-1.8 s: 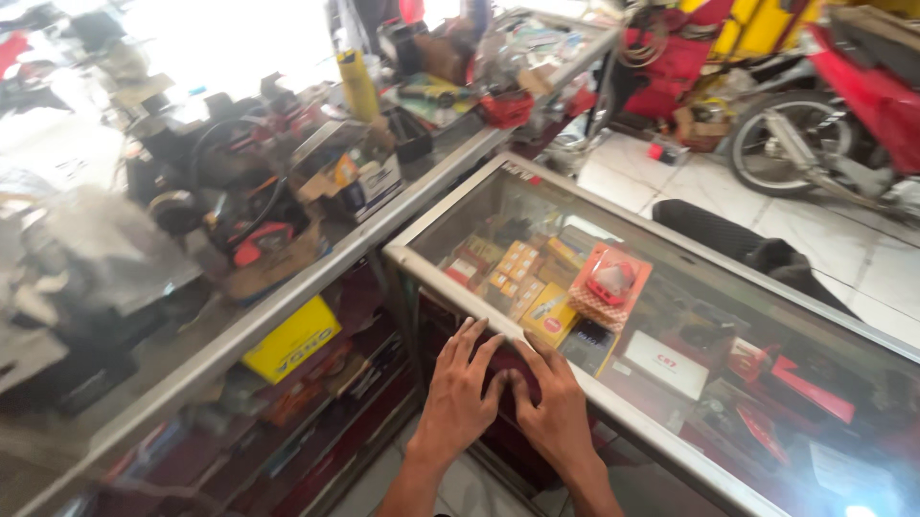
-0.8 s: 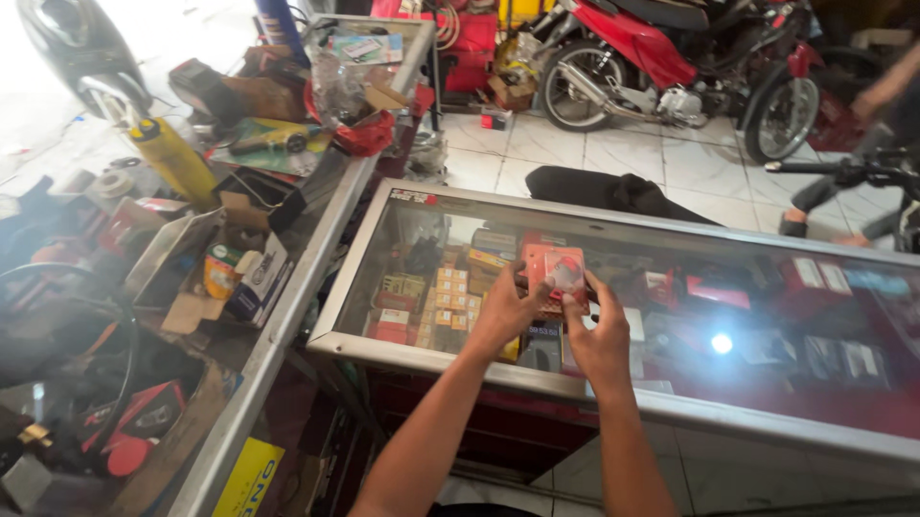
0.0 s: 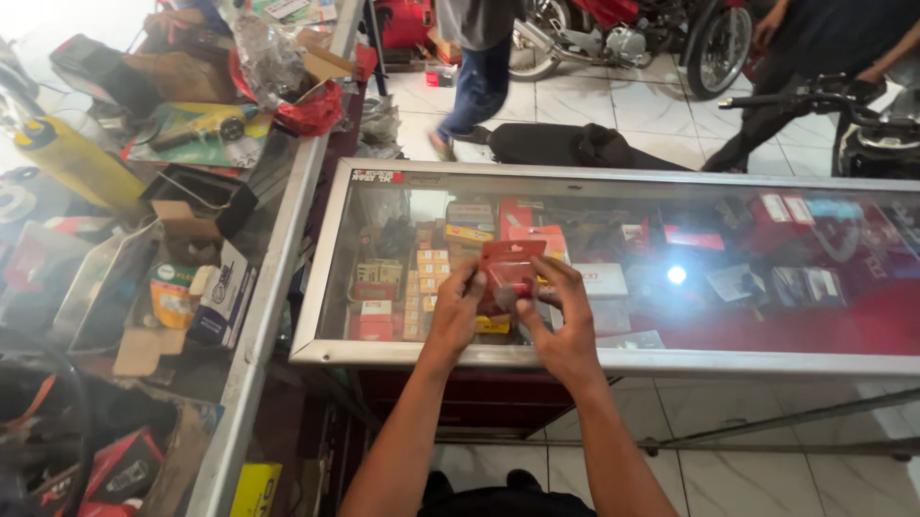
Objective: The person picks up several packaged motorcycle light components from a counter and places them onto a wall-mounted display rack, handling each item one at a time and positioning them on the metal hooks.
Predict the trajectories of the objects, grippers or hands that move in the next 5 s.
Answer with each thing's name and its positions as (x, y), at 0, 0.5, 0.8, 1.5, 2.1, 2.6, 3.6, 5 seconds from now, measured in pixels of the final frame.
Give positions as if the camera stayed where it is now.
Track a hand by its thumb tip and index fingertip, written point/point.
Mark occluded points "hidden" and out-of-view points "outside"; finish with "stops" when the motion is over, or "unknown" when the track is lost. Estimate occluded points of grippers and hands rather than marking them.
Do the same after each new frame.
orange blister pack with red part: (510, 277) (538, 327) (611, 376) outside outside outside outside outside
left hand: (481, 271)/(492, 261) (540, 309)/(542, 312) (614, 341)/(610, 357) outside outside outside outside outside
right hand: (522, 302)/(538, 258) (558, 364)/(572, 317) (625, 419)/(657, 374) outside outside outside outside unknown

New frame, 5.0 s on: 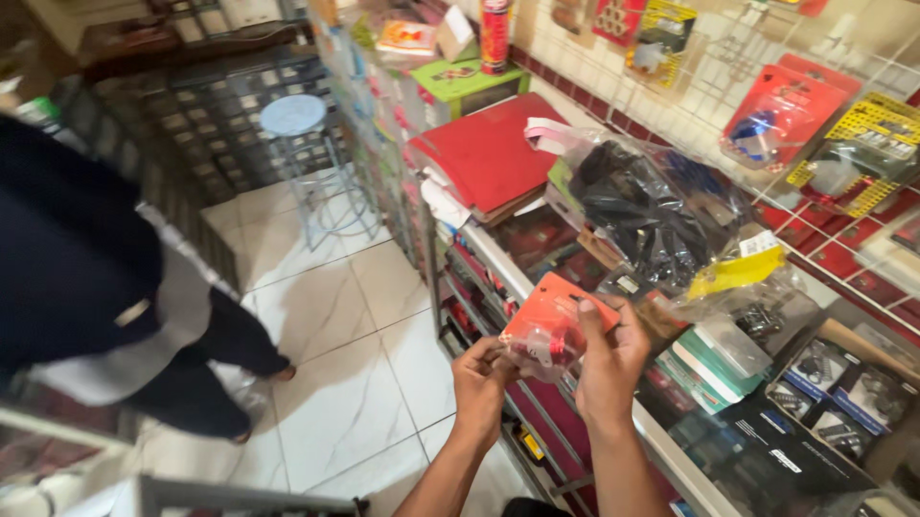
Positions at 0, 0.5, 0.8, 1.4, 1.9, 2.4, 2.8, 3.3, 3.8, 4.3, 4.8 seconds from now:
orange blister pack with red part: (555, 327) (610, 177) (637, 88) (636, 83) (684, 56) (693, 57) (703, 50) (703, 50) hidden hidden hidden
left hand: (512, 355)/(519, 346) (611, 139)/(613, 131) (638, 42)/(644, 41) (635, 43)/(641, 45) (684, 22)/(673, 22) (688, 20)/outside (642, 38)/(645, 15) (541, 131)/(535, 99) (456, 356)/(437, 321) outside outside
right hand: (590, 306)/(588, 301) (631, 140)/(633, 147) (656, 48)/(656, 53) (657, 43)/(655, 44) (661, 55)/(713, 22) (647, 76)/(685, 28) (632, 73)/(669, 26) (555, 161)/(561, 110) (476, 362)/(456, 322) outside outside

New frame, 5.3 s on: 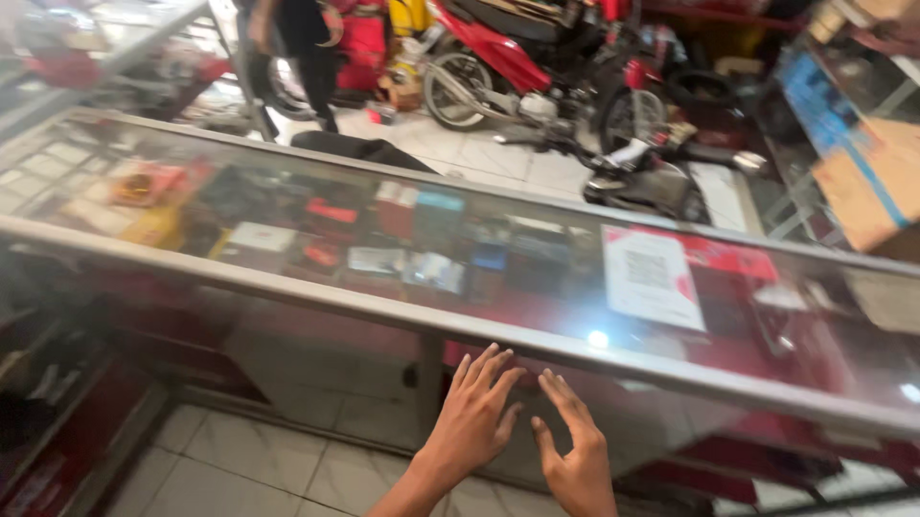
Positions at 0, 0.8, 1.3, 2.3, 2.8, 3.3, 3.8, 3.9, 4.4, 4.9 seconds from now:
orange blister pack with gold part: (144, 184) (144, 184) (144, 184) (126, 194) (140, 194) (187, 219) (265, 304) (273, 327) outside outside
left hand: (516, 409)/(519, 369) (219, 374)/(194, 341) (131, 304)/(102, 275) (123, 205)/(98, 193) (154, 198)/(146, 196) (184, 214)/(202, 216) (265, 270)/(306, 252) (288, 286)/(326, 284) outside outside
right hand: (534, 420)/(543, 376) (231, 365)/(202, 333) (139, 301)/(107, 275) (135, 214)/(161, 193) (149, 213)/(173, 195) (191, 252)/(222, 221) (249, 328)/(317, 306) (251, 350)/(324, 329) outside outside

